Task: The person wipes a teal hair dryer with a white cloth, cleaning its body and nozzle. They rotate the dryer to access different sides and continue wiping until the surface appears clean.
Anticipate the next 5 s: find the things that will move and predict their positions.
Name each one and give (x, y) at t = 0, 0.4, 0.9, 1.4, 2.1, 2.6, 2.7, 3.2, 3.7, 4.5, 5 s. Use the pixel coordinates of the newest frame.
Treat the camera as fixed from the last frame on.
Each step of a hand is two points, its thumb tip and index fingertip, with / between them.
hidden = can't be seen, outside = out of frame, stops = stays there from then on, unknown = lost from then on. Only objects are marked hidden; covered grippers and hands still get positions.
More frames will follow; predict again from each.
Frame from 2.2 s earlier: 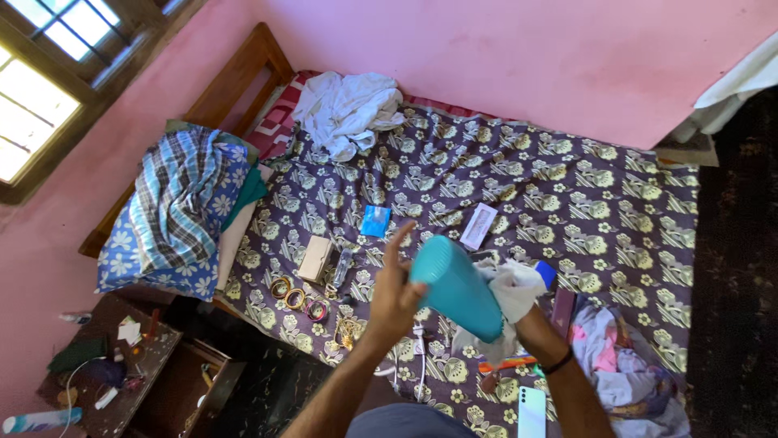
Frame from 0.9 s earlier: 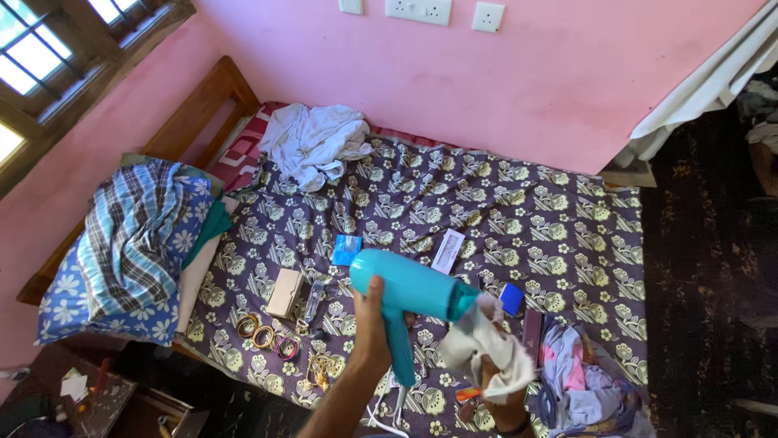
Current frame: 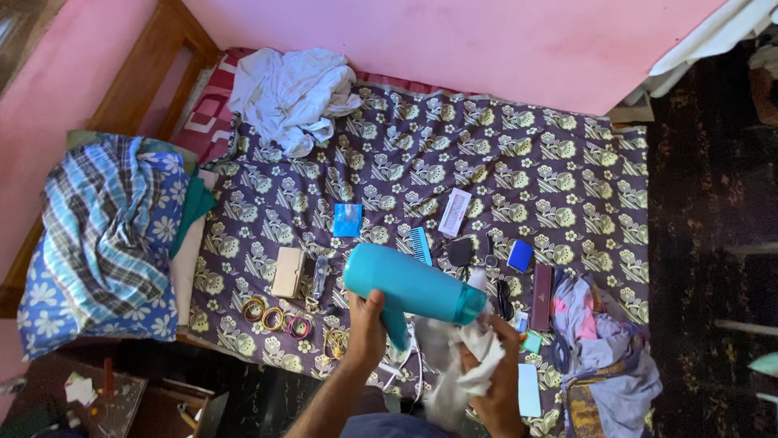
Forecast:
teal hair dryer: (407, 287) (394, 286) (405, 288) (387, 289) (396, 292) (391, 317) (386, 310) (384, 315) (391, 297) (381, 266) (410, 275)
white wiping cloth: (459, 363) (466, 340) (441, 373) (494, 333) (441, 345) (423, 358) (413, 368) (431, 337) (391, 332) (447, 293) (421, 326)
left hand: (375, 292)/(376, 266) (361, 279)/(366, 258) (384, 293)/(373, 241) (360, 290)/(354, 234) (364, 305)/(366, 252) (358, 332)/(382, 266) (353, 326)/(382, 267) (358, 336)/(370, 276) (404, 319)/(393, 279) (341, 269)/(392, 268) (349, 272)/(403, 274)
right hand: (474, 354)/(492, 326) (458, 336)/(470, 322) (488, 369)/(457, 338) (448, 372)/(447, 350) (426, 339)/(466, 305) (414, 324)/(419, 306) (419, 318)/(417, 301) (408, 318)/(427, 298) (390, 334)/(414, 297) (436, 306)/(442, 288) (406, 339)/(403, 347)

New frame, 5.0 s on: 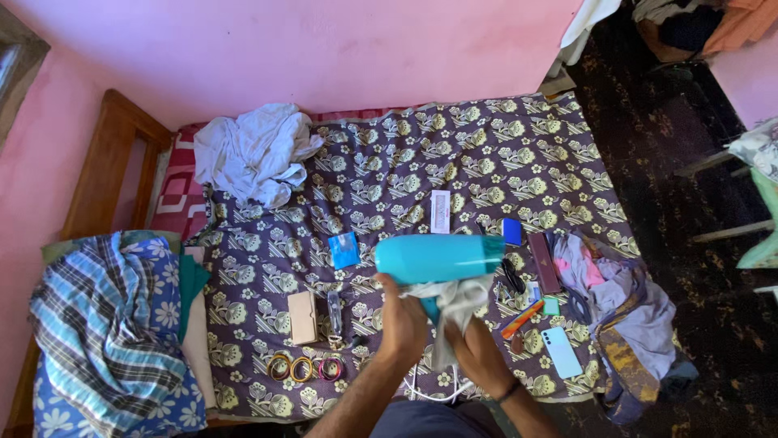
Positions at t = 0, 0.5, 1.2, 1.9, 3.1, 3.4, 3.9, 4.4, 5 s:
teal hair dryer: (432, 262) (394, 268) (406, 242) (413, 251) (459, 263) (438, 262) (439, 252) (450, 287) (389, 285)
white wiping cloth: (456, 307) (453, 331) (450, 342) (445, 263) (493, 246) (476, 238) (522, 274) (475, 274) (510, 330)
left hand: (378, 278)/(423, 265) (357, 274)/(405, 261) (441, 285)/(430, 271) (454, 312)/(444, 296) (467, 317)/(447, 289) (468, 310)/(448, 285) (441, 284)/(446, 290) (420, 326)/(457, 335) (354, 315)/(404, 316)
right hand: (447, 323)/(447, 333) (454, 352)/(444, 341) (457, 356)/(465, 317) (427, 287)/(454, 249) (497, 244)/(497, 243) (454, 269)/(454, 258) (552, 270)/(569, 245) (503, 270)/(485, 262) (539, 316)/(540, 303)

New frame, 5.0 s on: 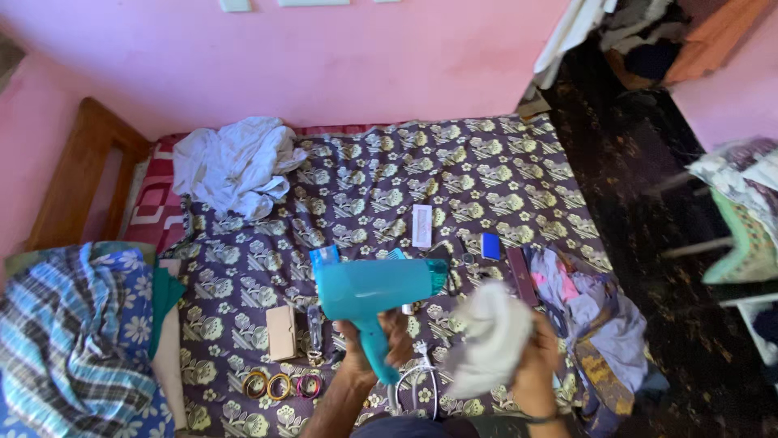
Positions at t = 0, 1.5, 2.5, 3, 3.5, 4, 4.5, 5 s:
teal hair dryer: (371, 292) (416, 302) (427, 360) (421, 358) (415, 316) (400, 276) (414, 373) (391, 260)
white wiping cloth: (489, 338) (445, 268) (395, 278) (415, 272) (436, 280) (460, 295) (400, 298) (490, 283)
left hand: (335, 322)/(386, 323) (379, 304)/(398, 302) (460, 356)/(458, 349) (451, 345)/(447, 331) (453, 361)/(450, 344) (429, 308)/(420, 296) (436, 334)/(430, 311) (426, 304)/(419, 288)
right hand: (517, 325)/(517, 312) (468, 298)/(448, 275) (410, 294)/(409, 264) (419, 306)/(415, 282) (411, 299)/(406, 267) (510, 253)/(471, 240) (418, 286)/(426, 239) (510, 274)/(515, 260)

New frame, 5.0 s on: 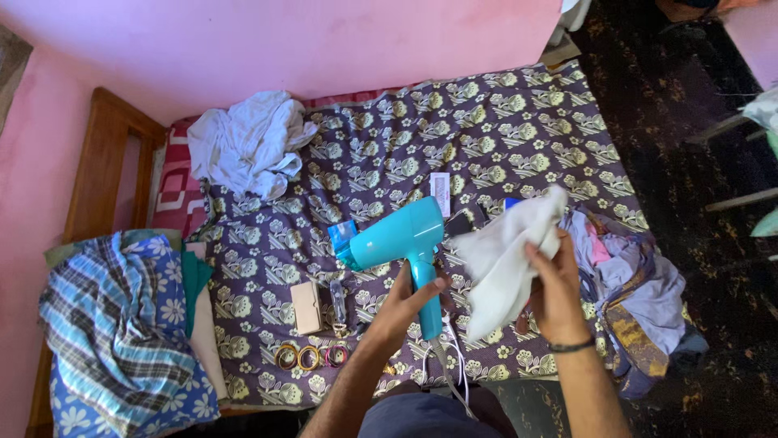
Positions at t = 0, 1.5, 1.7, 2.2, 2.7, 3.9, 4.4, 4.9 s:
teal hair dryer: (401, 240) (427, 242) (413, 251) (426, 243) (411, 241) (384, 237) (404, 238) (418, 246)
white wiping cloth: (508, 260) (481, 307) (486, 305) (470, 246) (486, 288) (478, 297) (482, 283) (493, 322)
left hand: (439, 285)/(432, 267) (446, 269)/(432, 265) (432, 268)/(439, 262) (446, 258)/(459, 241) (436, 249)/(442, 226) (428, 247)/(421, 235) (428, 262)/(445, 237) (444, 260)/(442, 237)
right hand: (530, 251)/(536, 234) (480, 329)/(466, 319) (487, 308)/(476, 289) (480, 269)/(469, 243) (493, 268)/(470, 249) (492, 268)/(469, 268) (498, 300)/(475, 285) (513, 309)/(496, 304)

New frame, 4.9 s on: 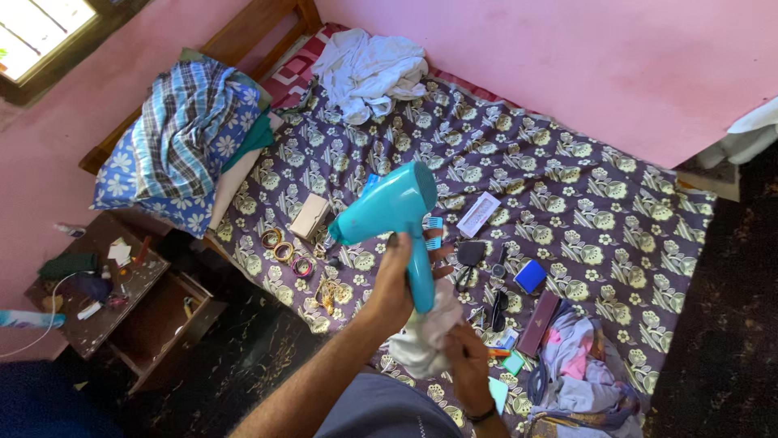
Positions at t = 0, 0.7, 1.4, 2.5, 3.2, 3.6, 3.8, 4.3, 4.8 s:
teal hair dryer: (391, 212) (423, 231) (421, 245) (357, 247) (394, 242) (404, 256) (405, 259) (410, 271) (410, 280)
white wiping cloth: (425, 333) (415, 315) (463, 298) (396, 222) (408, 317) (433, 336) (447, 334) (436, 367) (452, 388)
left hand: (399, 233)/(421, 223) (410, 253)/(443, 288) (394, 257)/(424, 272) (353, 274)/(357, 284) (376, 263)/(372, 215) (390, 280)/(383, 240) (388, 287)/(381, 245) (395, 288)/(381, 255) (393, 293)/(375, 261)
right hand: (450, 338)/(440, 323) (424, 338)/(419, 305) (472, 328)/(476, 293) (366, 238)/(391, 235) (420, 311)/(444, 282) (419, 344)/(436, 328) (416, 332)/(422, 321) (433, 366)/(441, 348) (450, 371)/(450, 353)

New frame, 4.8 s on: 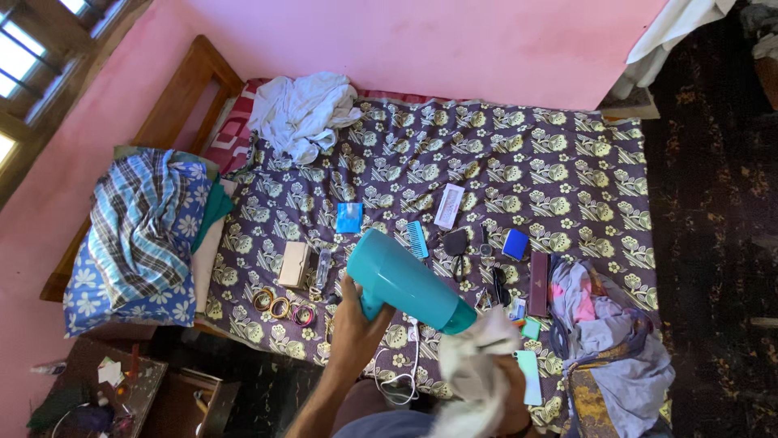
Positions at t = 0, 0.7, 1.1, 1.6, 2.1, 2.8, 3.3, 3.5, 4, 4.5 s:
teal hair dryer: (404, 283) (417, 353) (364, 276) (355, 270) (302, 242) (358, 289) (369, 260) (351, 268) (372, 275) (392, 283)
white wiping cloth: (474, 371) (401, 272) (464, 308) (415, 331) (417, 369) (406, 341) (428, 333) (421, 316) (440, 318) (420, 356)
left hand: (393, 300)/(367, 277) (439, 343)/(437, 333) (394, 297)/(394, 291) (373, 278)/(401, 271) (328, 232)/(335, 232) (343, 289)/(376, 289) (340, 250)/(355, 244) (400, 270)/(415, 268) (382, 274)/(414, 269) (333, 250)/(363, 237)
right hand: (467, 356)/(461, 339) (414, 295)/(412, 278) (491, 281)/(485, 271) (418, 336)/(403, 315) (426, 348)/(411, 343) (408, 317)/(393, 316) (432, 304)/(415, 309) (426, 291)/(409, 292) (451, 294)/(433, 301) (427, 326)/(413, 333)

